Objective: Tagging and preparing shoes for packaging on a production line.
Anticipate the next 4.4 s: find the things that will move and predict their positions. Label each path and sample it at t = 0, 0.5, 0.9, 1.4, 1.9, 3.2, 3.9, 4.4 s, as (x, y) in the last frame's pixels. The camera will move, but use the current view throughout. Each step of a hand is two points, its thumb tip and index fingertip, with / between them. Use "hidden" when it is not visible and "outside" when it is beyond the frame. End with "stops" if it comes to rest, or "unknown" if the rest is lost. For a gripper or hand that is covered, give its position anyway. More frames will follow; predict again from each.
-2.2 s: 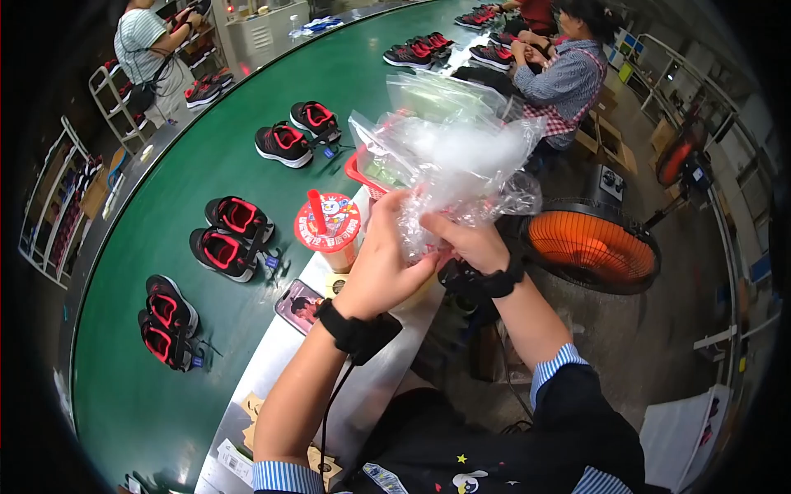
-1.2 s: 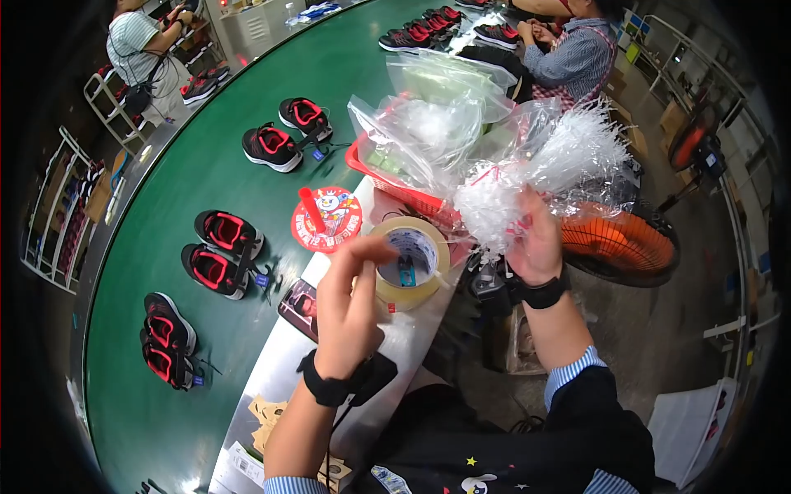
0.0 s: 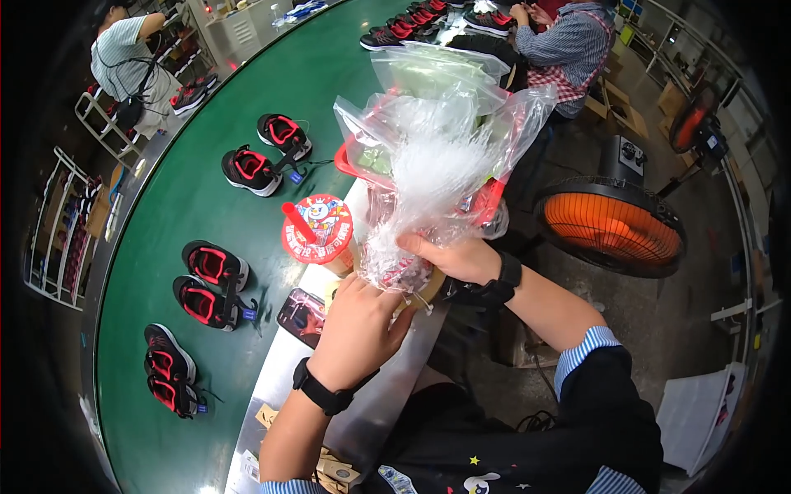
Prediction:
large bagged bundle of white tag fasteners: (426, 198) (420, 223) (418, 226) (408, 200) (418, 187) (454, 169) (457, 139) (460, 128)
left hand: (411, 313)/(408, 296) (411, 299)/(403, 272) (415, 279)/(403, 257) (418, 256)/(409, 239) (406, 231)/(401, 207) (437, 201)/(425, 171) (443, 181)/(428, 152) (457, 161)/(443, 119)
right hand: (405, 237)/(397, 228) (413, 244)/(403, 220) (419, 224)/(410, 208) (414, 222)/(405, 199) (421, 215)/(417, 181) (450, 181)/(439, 167) (456, 165)/(446, 150) (457, 132)/(451, 110)

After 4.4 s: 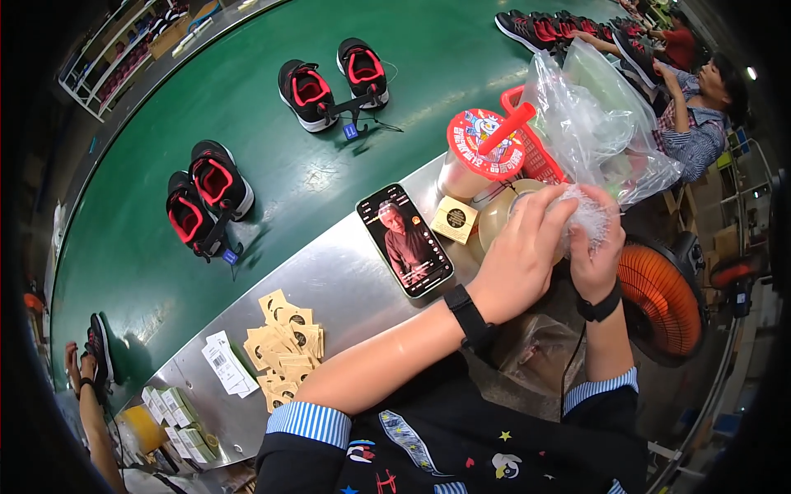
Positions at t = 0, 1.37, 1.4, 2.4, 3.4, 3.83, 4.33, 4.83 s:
large bagged bundle of white tag fasteners: (581, 220) (586, 195) (585, 194) (602, 168) (611, 160) (633, 157) (633, 157) (609, 159)
small teal and black thread snips: hidden hidden hidden hidden (581, 169) (584, 184) (587, 197) (585, 183)
left hand: (548, 245)/(573, 199) (547, 270)/(531, 239) (545, 269)/(529, 238) (569, 213)/(585, 201) (558, 156)/(577, 137) (581, 199)/(604, 181) (581, 193)/(597, 188) (573, 186)/(594, 172)
right hand: (574, 221)/(587, 187) (605, 190)/(614, 173) (605, 190)/(615, 172) (605, 163)/(613, 149) (629, 151)/(629, 142) (653, 146)/(654, 141) (634, 150)/(638, 139) (606, 155)/(611, 142)

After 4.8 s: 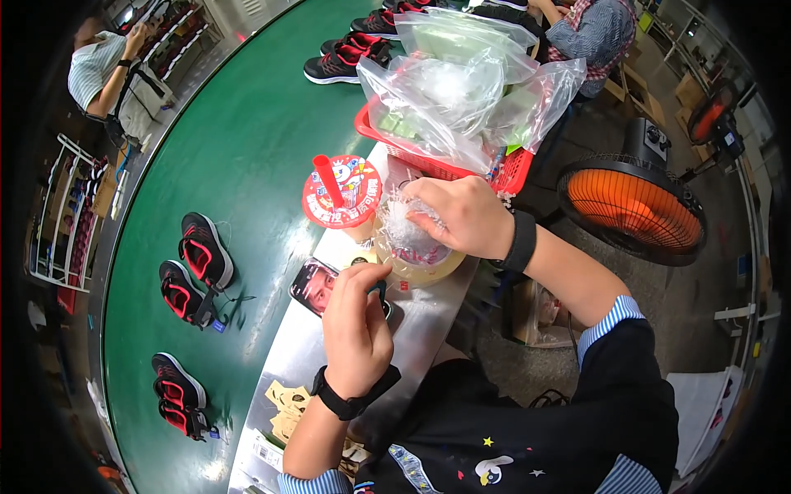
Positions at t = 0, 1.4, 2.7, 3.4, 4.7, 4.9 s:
large bagged bundle of white tag fasteners: (414, 226) (436, 151) stops
small teal and black thread snips: (381, 291) (434, 212) hidden hidden hidden hidden
white barcode hang tag: hidden hidden (277, 419) (294, 412) (249, 383) (249, 385)
small bunch of clear tag fasteners: hidden hidden (321, 365) (317, 352) (266, 383) (259, 382)
left hand: (369, 303)/(384, 275) (422, 234)/(428, 221) (280, 424)/(260, 419) (280, 415)/(279, 410) (259, 387)/(250, 388) (258, 389)/(248, 389)
right hand: (413, 216)/(412, 193) (518, 122)/(501, 102) (319, 373)/(311, 362) (318, 374)/(314, 363) (257, 381)/(231, 372) (255, 379)/(226, 371)

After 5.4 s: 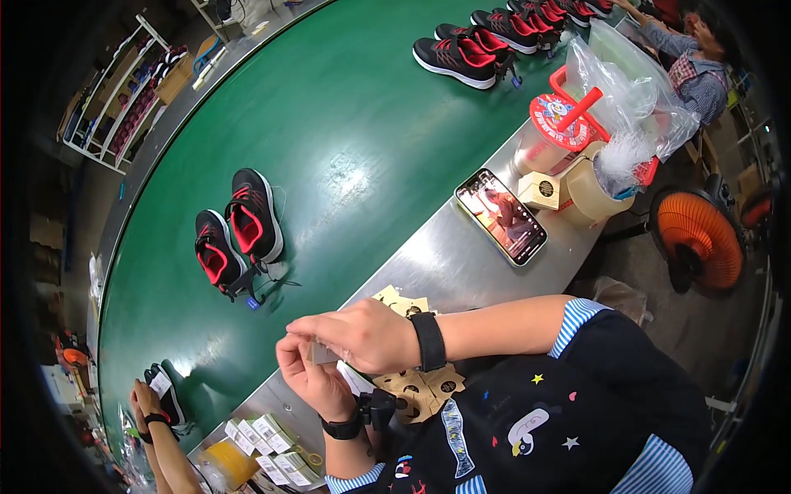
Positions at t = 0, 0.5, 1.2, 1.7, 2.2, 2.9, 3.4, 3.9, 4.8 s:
pair of black and red sneakers: (239, 232) (229, 240) (264, 258) (263, 269) (257, 279) (250, 286) (241, 287) (232, 294) (224, 308)
white barcode hang tag: (324, 352) (335, 320) hidden hidden hidden hidden hidden hidden (245, 291)
small bunch of clear tag fasteners: (345, 310) (338, 281) (295, 219) (266, 241) hidden hidden hidden hidden (229, 262)
left hand: (299, 344)/(303, 340) (228, 271)/(211, 259) (266, 272)/(255, 271) (255, 253)/(255, 247) (246, 267)/(245, 258) (240, 268)/(240, 271) (220, 264)/(224, 268) (237, 272)/(239, 274) (211, 290)/(211, 288)
right hand: (326, 343)/(298, 326) (316, 305)/(317, 305) (290, 229)/(292, 227) (270, 244)/(273, 243) (259, 253)/(262, 249) (247, 265)/(249, 263) (243, 264)/(245, 258) (243, 273)/(243, 265) (231, 270)/(226, 276)

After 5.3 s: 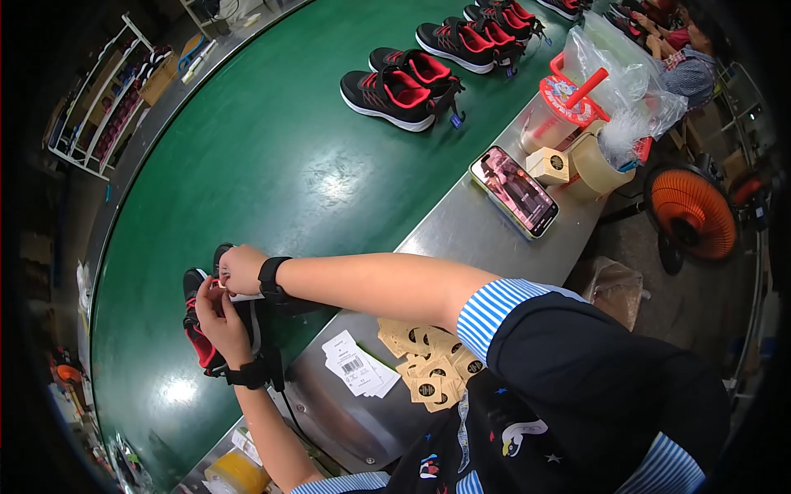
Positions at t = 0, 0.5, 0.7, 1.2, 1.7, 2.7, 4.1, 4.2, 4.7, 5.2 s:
pair of black and red sneakers: (220, 311) (215, 317) (214, 320) (209, 328) (204, 334) (212, 352) stops
white barcode hang tag: (241, 294) (240, 301) (238, 305) (231, 314) (222, 320) (230, 337) stops
small bunch of clear tag fasteners: (225, 273) hidden hidden hidden hidden (374, 274) (361, 245) (358, 251) (389, 261) (362, 248)
left hand: (222, 294)/(211, 279) (225, 307)/(207, 290) (225, 310)/(207, 293) (219, 319)/(201, 303) (215, 326)/(195, 313) (353, 310)/(336, 272) (351, 317)/(357, 279) (353, 311)/(354, 280) (370, 298)/(376, 313) (388, 287)/(348, 251)
right hand: (230, 284)/(230, 288) (231, 296)/(227, 298) (229, 296)/(229, 296) (221, 302)/(222, 301) (218, 318)/(220, 312) (382, 162)/(382, 213) (332, 234)/(357, 261) (332, 252)/(353, 265) (381, 150)/(386, 200) (365, 181)/(346, 247)

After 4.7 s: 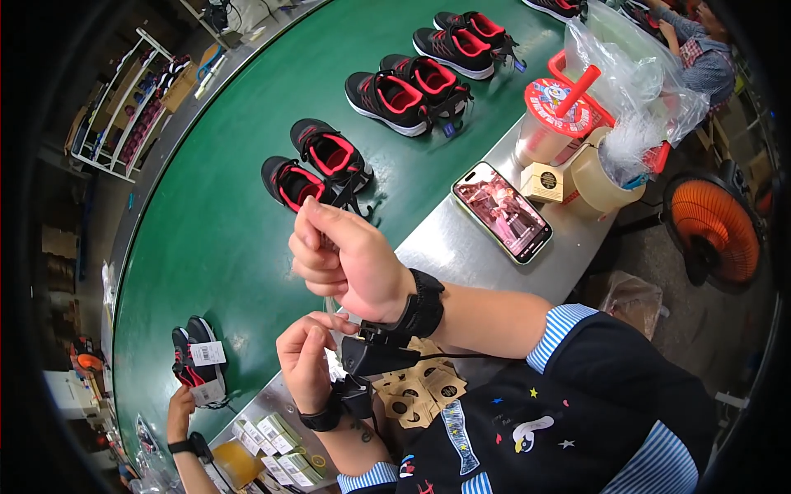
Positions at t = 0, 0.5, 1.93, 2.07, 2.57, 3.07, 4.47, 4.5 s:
small bunch of clear tag fasteners: (330, 303) (311, 286) (316, 295) (319, 294) (325, 289) (248, 298) (277, 279) (277, 281)
left hand: (319, 332)/(330, 343) (341, 321)/(313, 281) (268, 378)/(298, 360) (260, 375)/(299, 363) (259, 352)/(302, 362) (211, 393)/(250, 383) (273, 394)/(292, 387) (276, 395)/(292, 388)
right hand: (311, 197)/(316, 248) (298, 229)/(287, 290) (341, 182)/(328, 172) (341, 183)/(327, 171) (343, 174)/(330, 172) (292, 217)/(290, 251) (271, 271)/(260, 302) (273, 269)/(262, 299)

